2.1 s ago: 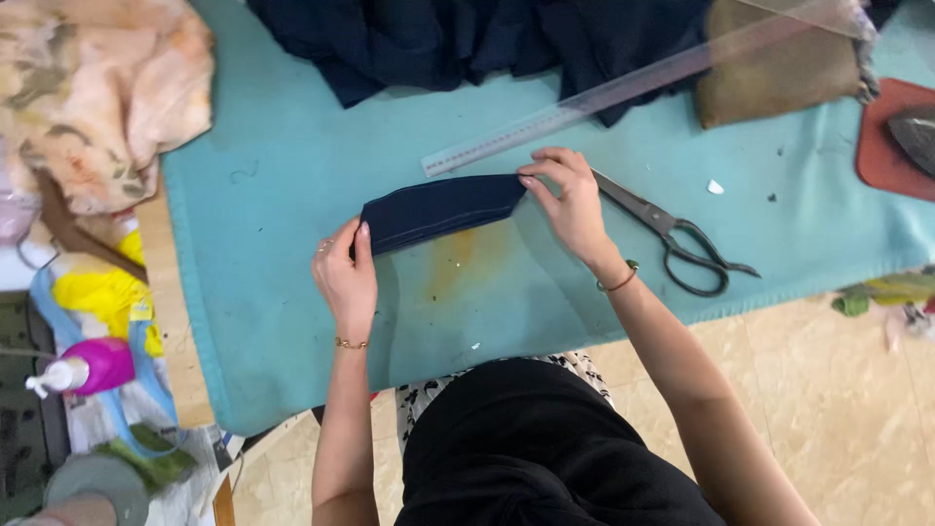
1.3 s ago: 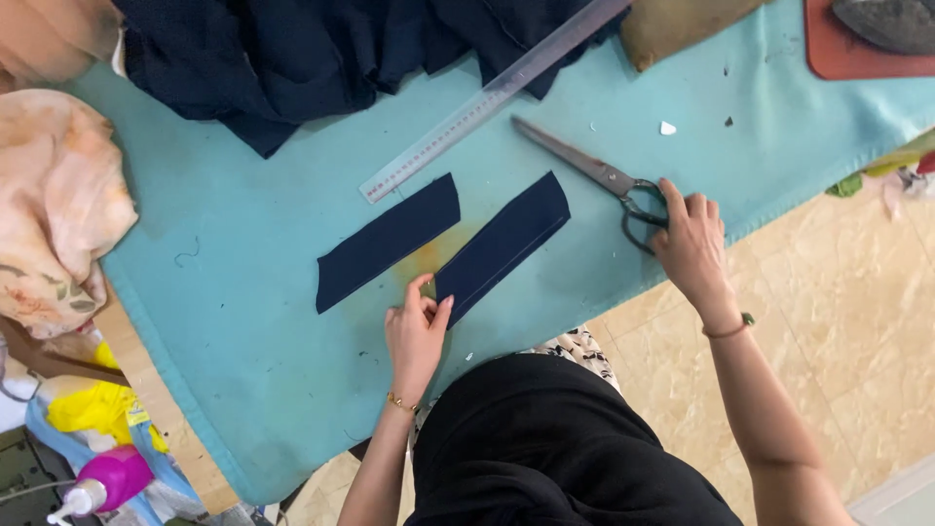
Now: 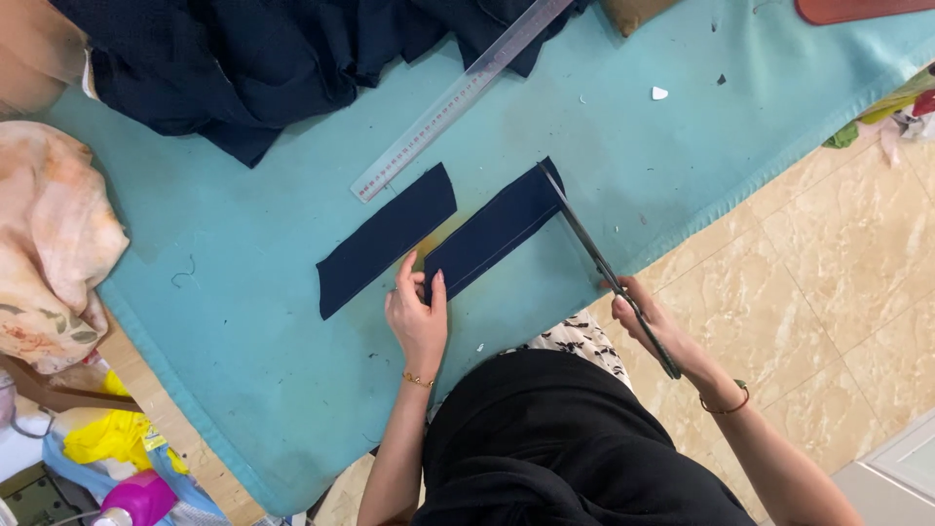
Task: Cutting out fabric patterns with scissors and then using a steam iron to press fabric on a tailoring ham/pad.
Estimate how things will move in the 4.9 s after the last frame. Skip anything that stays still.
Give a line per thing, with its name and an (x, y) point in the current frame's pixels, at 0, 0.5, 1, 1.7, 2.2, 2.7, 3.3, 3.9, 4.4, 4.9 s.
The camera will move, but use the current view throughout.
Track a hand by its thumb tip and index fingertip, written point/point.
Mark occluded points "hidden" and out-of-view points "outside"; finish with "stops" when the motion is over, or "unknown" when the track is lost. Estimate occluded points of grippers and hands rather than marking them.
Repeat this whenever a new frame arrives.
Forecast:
large tailor's scissors: (614, 281) (614, 282) (614, 273) (641, 248) (562, 289) (638, 270) (608, 292) (592, 291) (615, 280) (634, 282)
navy fabric strip with long chalk line: (494, 229) (492, 233) (490, 236) (457, 257) (387, 283) stops
plain navy fabric strip: (386, 238) (386, 238) (386, 238) (386, 238) (392, 228) (518, 142) (533, 139) (547, 131) (524, 145) (498, 206)
left hand: (439, 275)/(412, 254) (436, 277)/(407, 255) (435, 279)/(406, 255) (408, 295)/(383, 274) (340, 270)/(310, 268) (513, 141)/(498, 133) (474, 202)/(473, 203) (486, 172)/(474, 160) (477, 210)/(476, 201) (455, 255)/(451, 253)
right hand: (613, 302)/(602, 286) (619, 289)/(604, 297) (617, 290)/(609, 299) (646, 264)/(633, 276) (570, 305)/(562, 309) (641, 290)/(625, 289) (628, 313)/(600, 306) (609, 311)/(584, 293) (633, 300)/(602, 286) (662, 299)/(623, 293)

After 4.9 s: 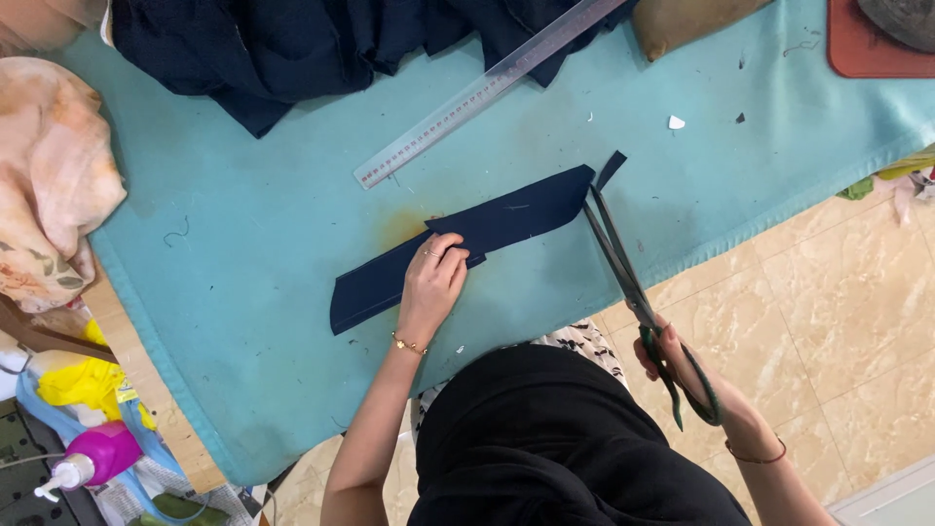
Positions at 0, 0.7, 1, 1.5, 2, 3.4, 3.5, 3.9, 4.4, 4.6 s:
large tailor's scissors: (643, 308) (650, 308) (631, 318) (626, 312) (648, 264) (627, 281) (594, 297) (577, 304) (671, 289) (656, 293)
navy fabric strip with long chalk line: (389, 281) (389, 281) (389, 281) (389, 281) (389, 281) (389, 281) (410, 287) (418, 305) (565, 184) (559, 167)
plain navy fabric strip: (514, 213) (525, 209) (518, 210) (519, 207) (524, 208) (559, 211) stops
left hand: (464, 258)/(460, 256) (448, 248)/(444, 235) (441, 251)/(413, 233) (484, 267)/(465, 242) (533, 274)/(515, 232) (428, 275)/(401, 250) (403, 290)/(365, 267) (418, 304)/(410, 301) (556, 163)/(557, 161) (510, 188)/(499, 183)
right hand: (669, 329)/(628, 315) (669, 331)/(640, 340) (654, 347)/(626, 350) (642, 334)/(618, 327) (656, 290)/(646, 257) (641, 299)/(613, 289) (607, 318)/(583, 304) (587, 326)/(564, 308) (682, 310)/(650, 292) (669, 313)/(640, 297)

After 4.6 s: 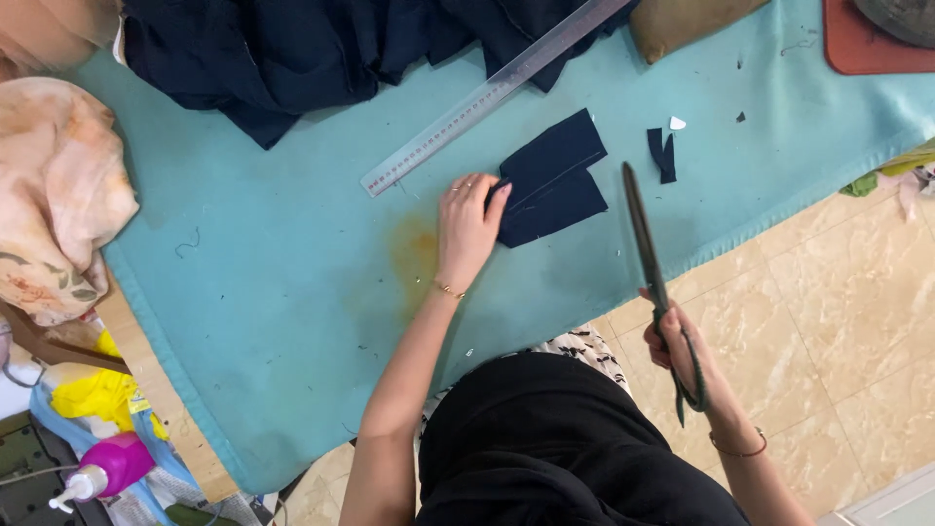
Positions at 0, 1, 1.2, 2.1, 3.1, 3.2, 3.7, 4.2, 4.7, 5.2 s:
large tailor's scissors: (656, 289) (606, 308) (600, 322) (587, 336) (545, 310) (547, 312) (548, 318) (553, 312) (610, 293) (642, 162)
navy fabric strip with long chalk line: (552, 161) (538, 168) (534, 173) (535, 178) (537, 175) (536, 173) (538, 173) (542, 173) (540, 172) (521, 167)
left hand: (509, 188)/(498, 184) (479, 252)/(464, 250) (479, 251)/(466, 252) (478, 244)/(471, 248) (479, 246)/(473, 252) (479, 246)/(473, 252) (482, 248)/(475, 254) (484, 251)/(477, 255) (481, 249)/(474, 254) (437, 211)/(417, 193)
right hand: (669, 308)/(641, 295) (635, 332)/(608, 307) (625, 344)/(600, 319) (608, 368)/(588, 332) (548, 337)/(543, 312) (552, 342)/(547, 314) (555, 347)/(553, 317) (559, 342)/(557, 314) (605, 320)/(608, 288) (647, 217)/(664, 154)

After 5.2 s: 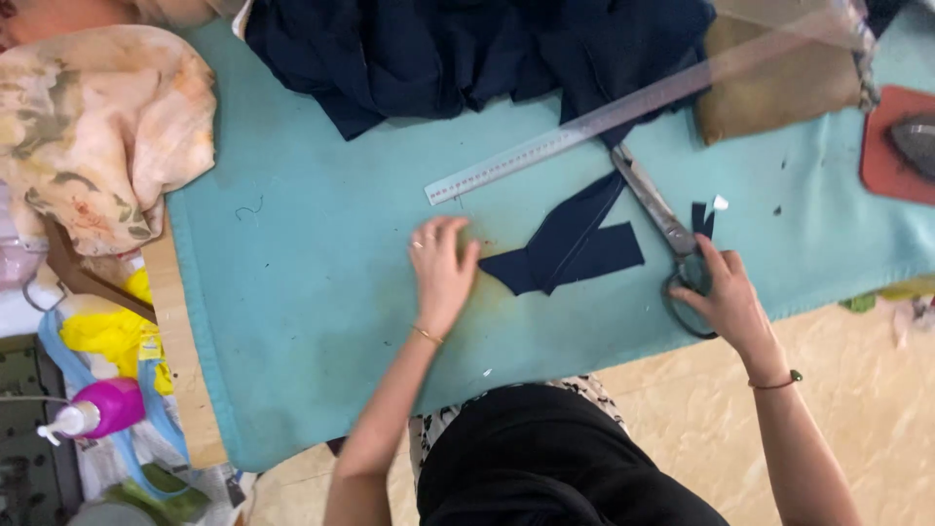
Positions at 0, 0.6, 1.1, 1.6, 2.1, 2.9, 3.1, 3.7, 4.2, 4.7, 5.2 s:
large tailor's scissors: (678, 241) (639, 226) stops
long clear ruler: (631, 107) (631, 107) (631, 107) (631, 107) (631, 107) (571, 118) (522, 101) (428, 141) (413, 147) (433, 138) (515, 129)
large navy garment: (475, 51) (478, 12) (462, 14) (452, 25) (434, 59) (429, 65) (424, 60) (422, 51) (425, 57) (443, 65) (443, 65)
left hand: (475, 244)/(461, 223) (341, 83)/(338, 88) (272, 202)/(272, 194) (245, 145)/(204, 137) (199, 234)/(189, 236) (237, 234)/(210, 244) (254, 229)/(234, 247) (242, 235)/(234, 250) (241, 236)/(194, 252) (238, 237)/(202, 249) (390, 242)/(365, 211)
right hand: (673, 294)/(701, 238) (586, 74)/(577, 29) outside (531, 48)/(498, 14) (553, 80)/(535, 68) (592, 111)/(606, 105) (568, 85)/(574, 85) (459, 143)/(430, 119) (435, 159)/(408, 142) (450, 154)/(426, 136) (509, 151)/(534, 145)

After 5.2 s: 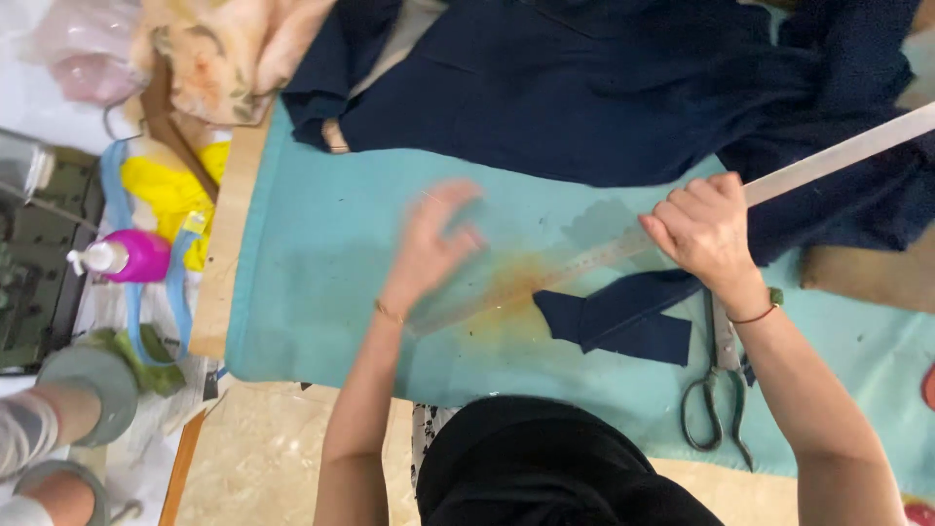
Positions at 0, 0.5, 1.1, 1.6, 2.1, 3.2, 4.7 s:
long clear ruler: (694, 216) (821, 173) (639, 204) (605, 192) (608, 188) (613, 189) (706, 265)
navy fabric strip with long chalk line: (637, 300) (637, 300) (637, 300) (637, 300) (637, 300) (637, 300) (516, 212)
left hand: (478, 238)/(473, 196) (674, 326)/(690, 290) (392, 185)/(364, 156) (403, 182)/(381, 146) (409, 170)/(390, 137) (411, 163)/(392, 130) (463, 183)/(453, 176)
right hand: (639, 218)/(668, 228) (763, 194)/(865, 139) (603, 213)/(591, 178) (571, 205)/(565, 165) (644, 214)/(652, 188) (645, 215)/(655, 192) (732, 350)/(759, 333)

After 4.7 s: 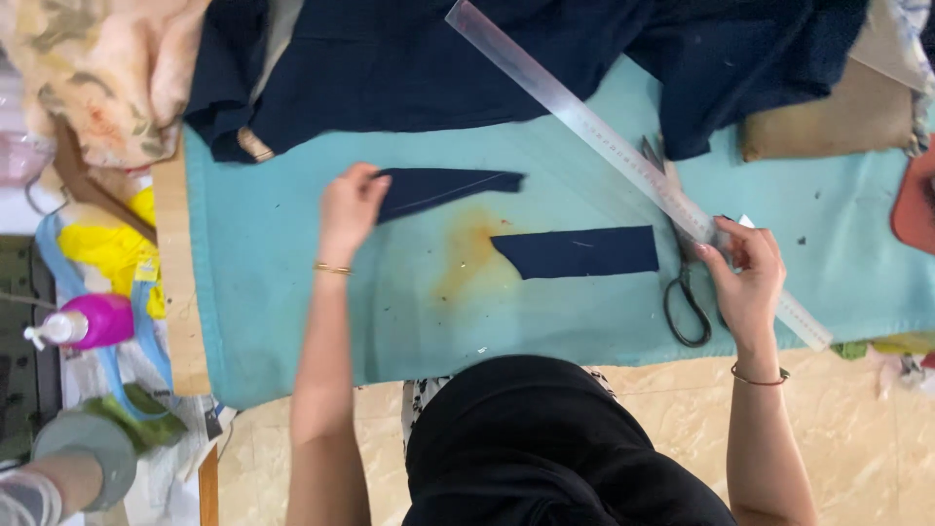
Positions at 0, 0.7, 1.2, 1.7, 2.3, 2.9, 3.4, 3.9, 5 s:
large tailor's scissors: (684, 251) (684, 251) (684, 251) (684, 251) (684, 251) (690, 243) (672, 297) (571, 394) (537, 339)
long clear ruler: (643, 175) (504, 232) (479, 214) (493, 206) (746, 160) (775, 190) stops
navy fabric strip with long chalk line: (441, 188) (332, 215) (316, 216) (322, 215) (340, 194) stops
left hand: (386, 179)/(376, 176) (252, 215)/(231, 209) (262, 222)/(234, 219) (255, 221)/(236, 217) (387, 223)/(374, 205) (503, 279)/(509, 260) (500, 265)/(505, 257) stops
right hand: (698, 250)/(718, 224) (580, 245)/(580, 215) (548, 218)/(543, 191) (563, 219)/(559, 191) (746, 218)/(773, 194) (677, 296)/(701, 263) (650, 338)/(676, 306) (593, 437)/(568, 401) (544, 381)/(543, 347)

